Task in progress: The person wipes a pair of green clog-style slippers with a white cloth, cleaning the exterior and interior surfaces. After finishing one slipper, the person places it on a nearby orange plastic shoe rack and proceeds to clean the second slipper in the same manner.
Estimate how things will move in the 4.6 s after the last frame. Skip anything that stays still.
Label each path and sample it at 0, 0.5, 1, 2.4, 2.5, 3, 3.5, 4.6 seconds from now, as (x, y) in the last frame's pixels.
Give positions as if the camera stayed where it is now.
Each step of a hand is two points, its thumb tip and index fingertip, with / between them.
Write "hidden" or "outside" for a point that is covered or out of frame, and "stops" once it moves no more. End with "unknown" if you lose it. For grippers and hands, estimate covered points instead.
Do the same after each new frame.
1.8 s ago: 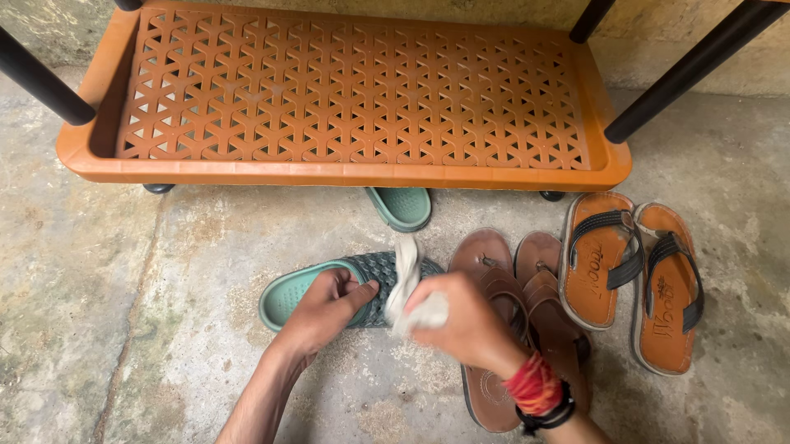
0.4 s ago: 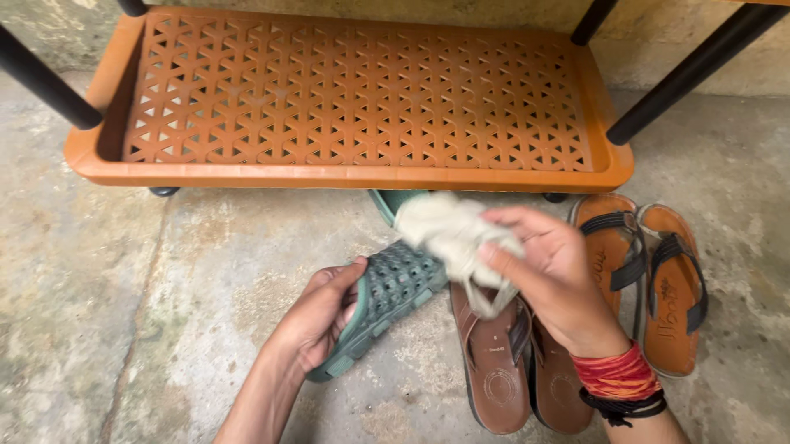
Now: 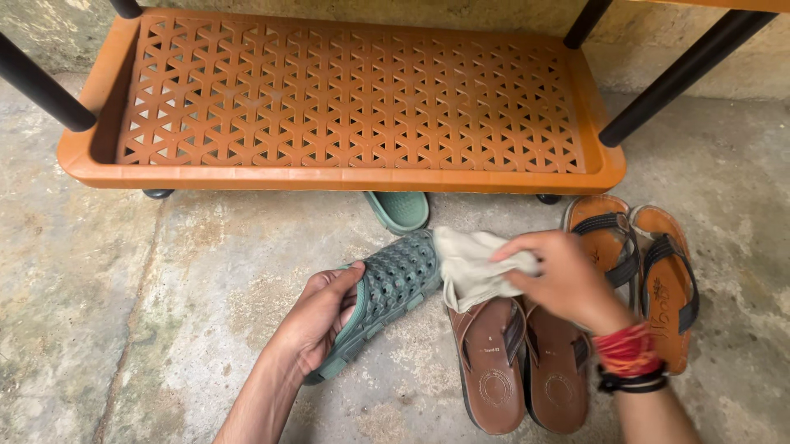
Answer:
green perforated clog: (375, 296) (379, 296) (376, 303) (380, 302) (381, 302) (379, 300) (374, 292) (372, 280)
white cloth: (479, 265) (468, 276) (423, 261) (455, 249) (438, 258) (430, 261) (422, 269) (384, 307)
right hand: (506, 277)/(496, 262) (459, 297)/(471, 282) (442, 274)/(431, 253) (447, 262)/(448, 240) (430, 281)/(429, 258) (429, 274)/(429, 247) (429, 271)/(432, 250) (395, 314)/(392, 286)

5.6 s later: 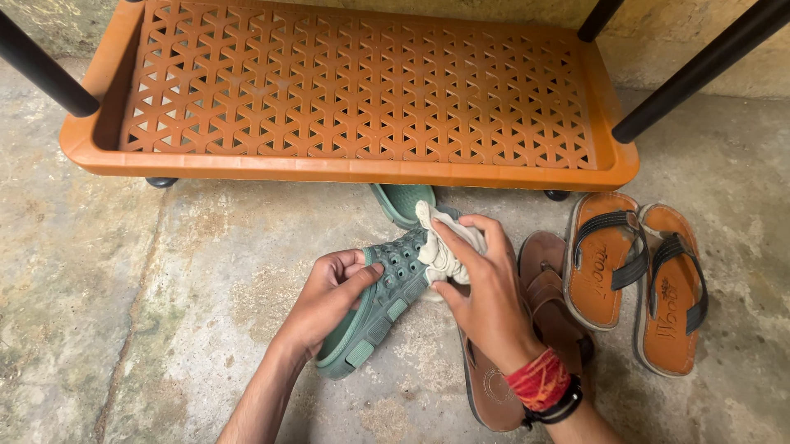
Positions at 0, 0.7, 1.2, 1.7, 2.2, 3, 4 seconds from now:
green perforated clog: (384, 289) (384, 284) (381, 288) (385, 321) (391, 334) (378, 334) (366, 324)
white cloth: (444, 247) (445, 277) (458, 288) (428, 305) (450, 269) (394, 331) (390, 311)
left hand: (382, 267)/(385, 278) (394, 308)/(393, 303) (393, 306)/(384, 307) (386, 327)/(379, 305) (359, 333)/(390, 318) (373, 302)/(393, 300) (371, 274)/(382, 287)
right hand: (432, 292)/(437, 224) (435, 285)/(436, 244) (449, 301)/(435, 279) (415, 318)/(429, 290) (432, 283)/(443, 255) (401, 347)/(390, 318) (390, 330)/(390, 297)

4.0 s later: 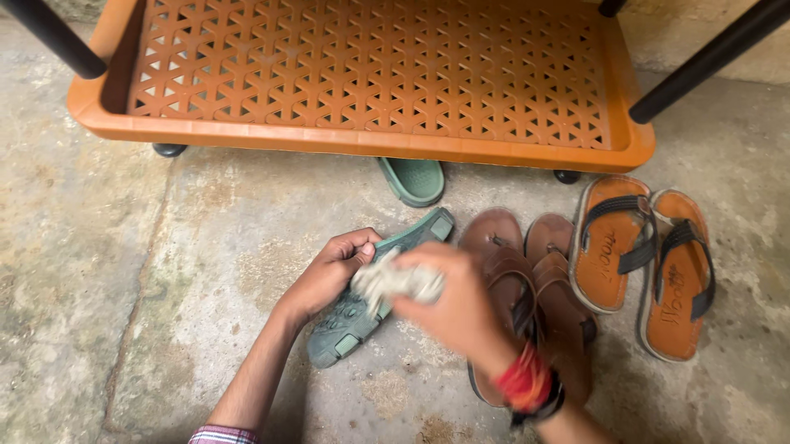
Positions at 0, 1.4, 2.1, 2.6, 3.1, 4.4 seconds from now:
green perforated clog: (370, 296) (377, 290) (378, 294) (381, 298) (380, 286) (368, 262)
white cloth: (395, 282) (435, 244) (427, 254) (422, 260) (389, 336) (419, 266)
left hand: (377, 247)/(387, 260) (382, 250)/(388, 265) (387, 252)/(388, 268) (393, 258)/(390, 271) (387, 253)/(383, 265) (365, 227)/(360, 239)
right hand: (395, 301)/(396, 269) (430, 258)/(427, 228) (435, 270)/(431, 242) (433, 273)/(419, 248) (399, 347)/(378, 325) (420, 284)/(416, 254)

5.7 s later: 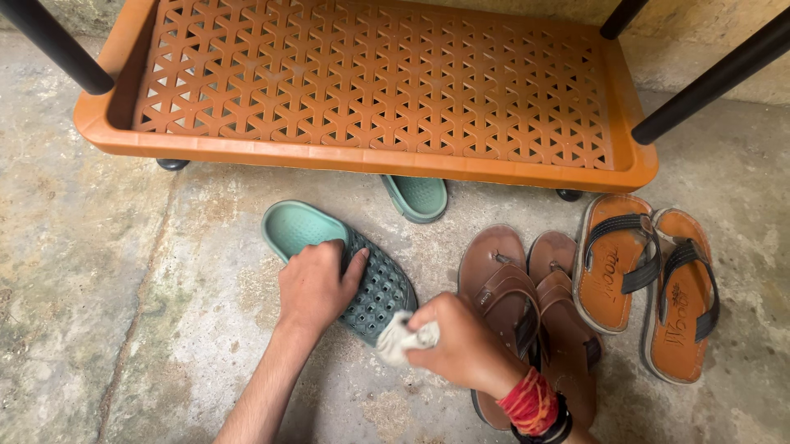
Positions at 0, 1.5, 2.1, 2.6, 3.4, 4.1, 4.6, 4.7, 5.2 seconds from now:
green perforated clog: (354, 271) (341, 262) (360, 267) (381, 288) (378, 270) (384, 285) (382, 302) stops
white cloth: (405, 337) (418, 288) (399, 313) (435, 273) (491, 263) (476, 276) (432, 276) (435, 275) (434, 282)
left hand: (365, 254)/(338, 271) (353, 240)/(334, 269) (359, 233)/(358, 249) (393, 269)/(380, 285) (395, 302)/(377, 295) (398, 301)/(394, 302) (401, 281)/(385, 297) (402, 287)/(390, 299) (410, 298)/(395, 310)
right hand: (410, 349)/(419, 320) (409, 308)/(411, 286) (384, 326)/(384, 304) (431, 285)/(425, 256) (493, 267)/(498, 244) (467, 280)/(467, 266) (438, 277)/(442, 241) (439, 273)/(461, 236) (434, 313)/(422, 271)

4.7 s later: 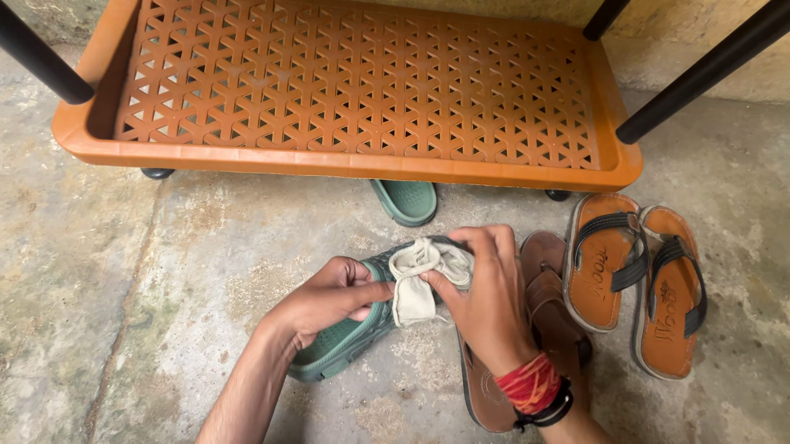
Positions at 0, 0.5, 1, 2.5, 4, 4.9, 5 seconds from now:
green perforated clog: (375, 308) (376, 308) (367, 305) (384, 275) (353, 331) (343, 318) (341, 319)
white cloth: (426, 279) (425, 286) (399, 285) (392, 295) (422, 294) (434, 277) (438, 268)
left hand: (393, 292)/(381, 304) (402, 303)/(386, 315) (370, 255)/(376, 271) (379, 257)/(375, 269) (365, 270)/(360, 289) (332, 261)/(346, 250) (329, 258)/(345, 249)
right hand: (430, 277)/(451, 239) (425, 317)/(412, 275) (409, 308)/(398, 262) (403, 313)/(393, 282) (421, 299)/(411, 268) (433, 286)/(426, 251) (441, 278)/(434, 246)

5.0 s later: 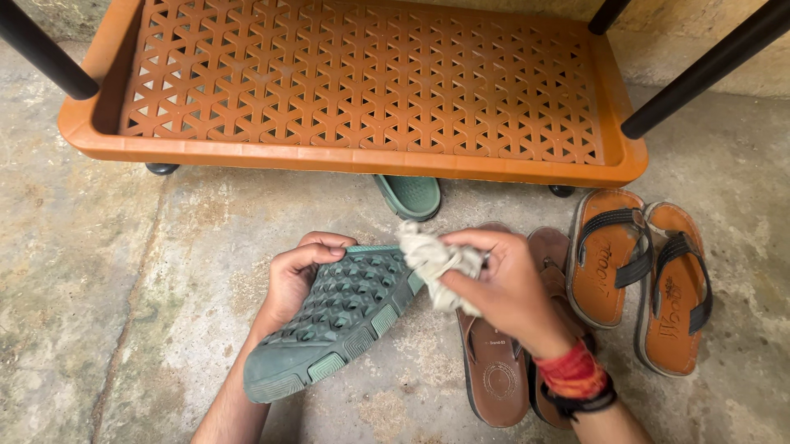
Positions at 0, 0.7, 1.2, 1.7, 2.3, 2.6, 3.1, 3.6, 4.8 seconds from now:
green perforated clog: (343, 314) (347, 310) (354, 322) (359, 332) (388, 327) (395, 332) (392, 331) (389, 328) (349, 269)
white cloth: (439, 264) (464, 254) (463, 263) (453, 271) (454, 243) (427, 269) (432, 344) (415, 386) (405, 361)
left hand: (331, 254)/(347, 245) (326, 256)/(339, 247) (342, 268)/(356, 260) (355, 278)/(364, 274) (384, 334)/(345, 316) (395, 341)/(364, 331) (389, 331)/(384, 327) (380, 320)/(375, 319) (362, 257)/(345, 272)
right hand: (442, 274)/(435, 242) (459, 262)/(454, 234) (457, 271)/(453, 243) (446, 282)/(436, 250) (456, 262)/(448, 228) (431, 284)/(422, 254) (441, 338)/(423, 323) (428, 386)/(409, 369) (414, 354)/(404, 329)

